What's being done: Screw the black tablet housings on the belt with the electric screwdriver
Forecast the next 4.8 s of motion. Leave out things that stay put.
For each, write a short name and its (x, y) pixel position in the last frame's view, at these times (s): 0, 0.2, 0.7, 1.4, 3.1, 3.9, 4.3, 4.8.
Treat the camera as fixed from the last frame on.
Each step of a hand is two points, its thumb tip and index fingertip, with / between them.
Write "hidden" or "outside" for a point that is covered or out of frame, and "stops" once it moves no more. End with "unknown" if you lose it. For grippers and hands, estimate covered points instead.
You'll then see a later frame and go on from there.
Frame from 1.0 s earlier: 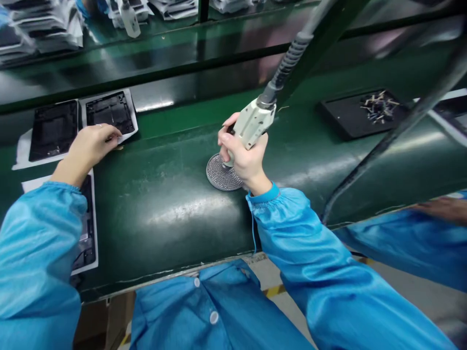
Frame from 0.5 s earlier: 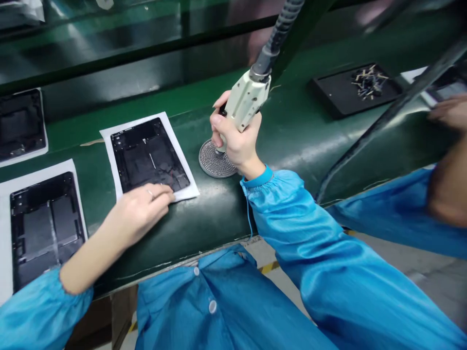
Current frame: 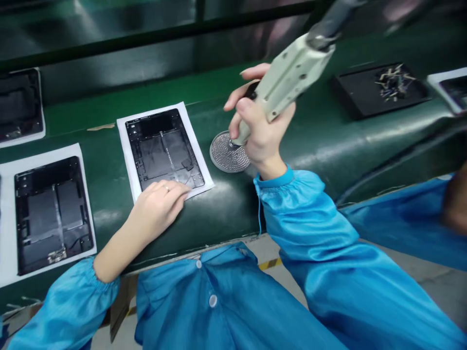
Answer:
electric screwdriver: (288, 78) (277, 90) (283, 88) (272, 104) (249, 132) (212, 148) (216, 140) (253, 120)
left hand: (182, 194)/(188, 192) (188, 172)/(183, 162) (195, 165)/(196, 162) (199, 170)/(204, 164) (198, 182)/(197, 172) (204, 205)/(205, 183) (201, 201)/(204, 182) (198, 201)/(205, 182)
right hand: (240, 101)/(242, 78) (232, 110)/(236, 90) (237, 113)/(238, 93) (245, 118)/(234, 97) (207, 150)/(206, 118) (189, 154)/(192, 138) (189, 156)/(189, 134) (220, 132)/(227, 104)

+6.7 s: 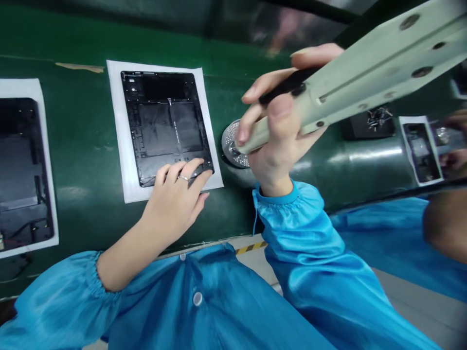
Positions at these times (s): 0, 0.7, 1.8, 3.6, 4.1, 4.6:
electric screwdriver: (361, 78) (283, 117) (272, 103) (292, 109) (309, 100) (351, 62)
black tablet housing on white sheet: (166, 126) (161, 128) (163, 148) outside stops
black tablet housing on white sheet: (20, 173) (20, 173) (20, 173) outside (12, 183) (60, 163)
left hand: (201, 190)/(209, 173) (202, 191)/(209, 172) (142, 174)/(126, 180) outside unknown
right hand: (272, 104)/(297, 66) (221, 138)/(239, 103) (211, 133)/(229, 82) (245, 113)/(256, 86) (262, 101)/(272, 74) (306, 55)/(312, 45)

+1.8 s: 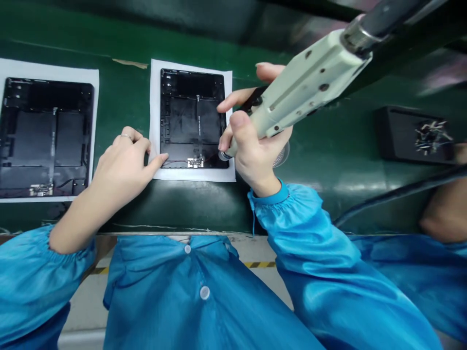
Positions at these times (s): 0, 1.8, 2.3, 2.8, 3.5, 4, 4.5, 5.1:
electric screwdriver: (299, 87) (320, 98) (338, 89) (391, 56) (435, 55) (412, 58) (392, 61) (432, 54)
black tablet housing on white sheet: (193, 119) outside stops
black tablet housing on white sheet: (46, 138) (41, 154) (69, 144) (109, 130) (199, 117) (196, 110) (197, 110) (196, 118)
left hand: (165, 155)/(150, 160) outside unknown
right hand: (237, 111)/(260, 70) (271, 96)/(286, 74) (289, 85)/(303, 64) (340, 47)/(349, 39) (384, 52)/(373, 42) (359, 66)/(344, 55) (337, 69)/(331, 57) (359, 67)/(355, 47)

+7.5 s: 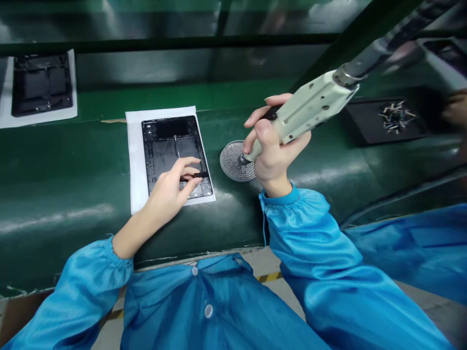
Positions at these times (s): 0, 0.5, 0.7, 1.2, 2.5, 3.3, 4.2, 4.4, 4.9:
electric screwdriver: (310, 107) (309, 105) (310, 106) (310, 106) (254, 148) (241, 151) (307, 105) (302, 106) (301, 106)
left hand: (198, 180)/(203, 168) (198, 182)/(209, 177) (202, 182)/(207, 175) (208, 185)/(211, 184) (208, 213)/(210, 193) (199, 197)/(207, 193) (195, 190)/(201, 189) stops
right hand: (258, 124)/(267, 103) (260, 125)/(268, 103) (262, 123)/(269, 103) (262, 121)/(267, 103) (208, 168)/(217, 144) (202, 169)/(213, 148) (261, 122)/(275, 102) (258, 119)/(271, 103) (255, 121)/(270, 103)

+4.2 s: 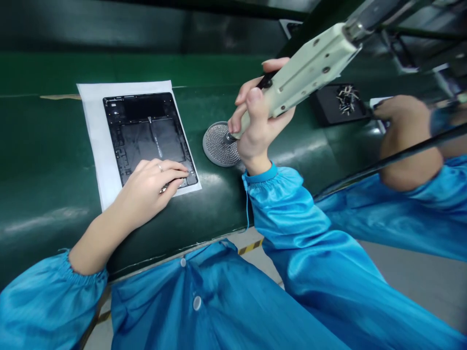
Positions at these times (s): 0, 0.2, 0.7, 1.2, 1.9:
electric screwdriver: (305, 71) (298, 74) (296, 74) (304, 91) (240, 124)
right hand: (255, 92)/(266, 71) (251, 90)/(262, 73) (248, 92)/(260, 74) (238, 115)/(257, 82) (189, 157)/(202, 122)

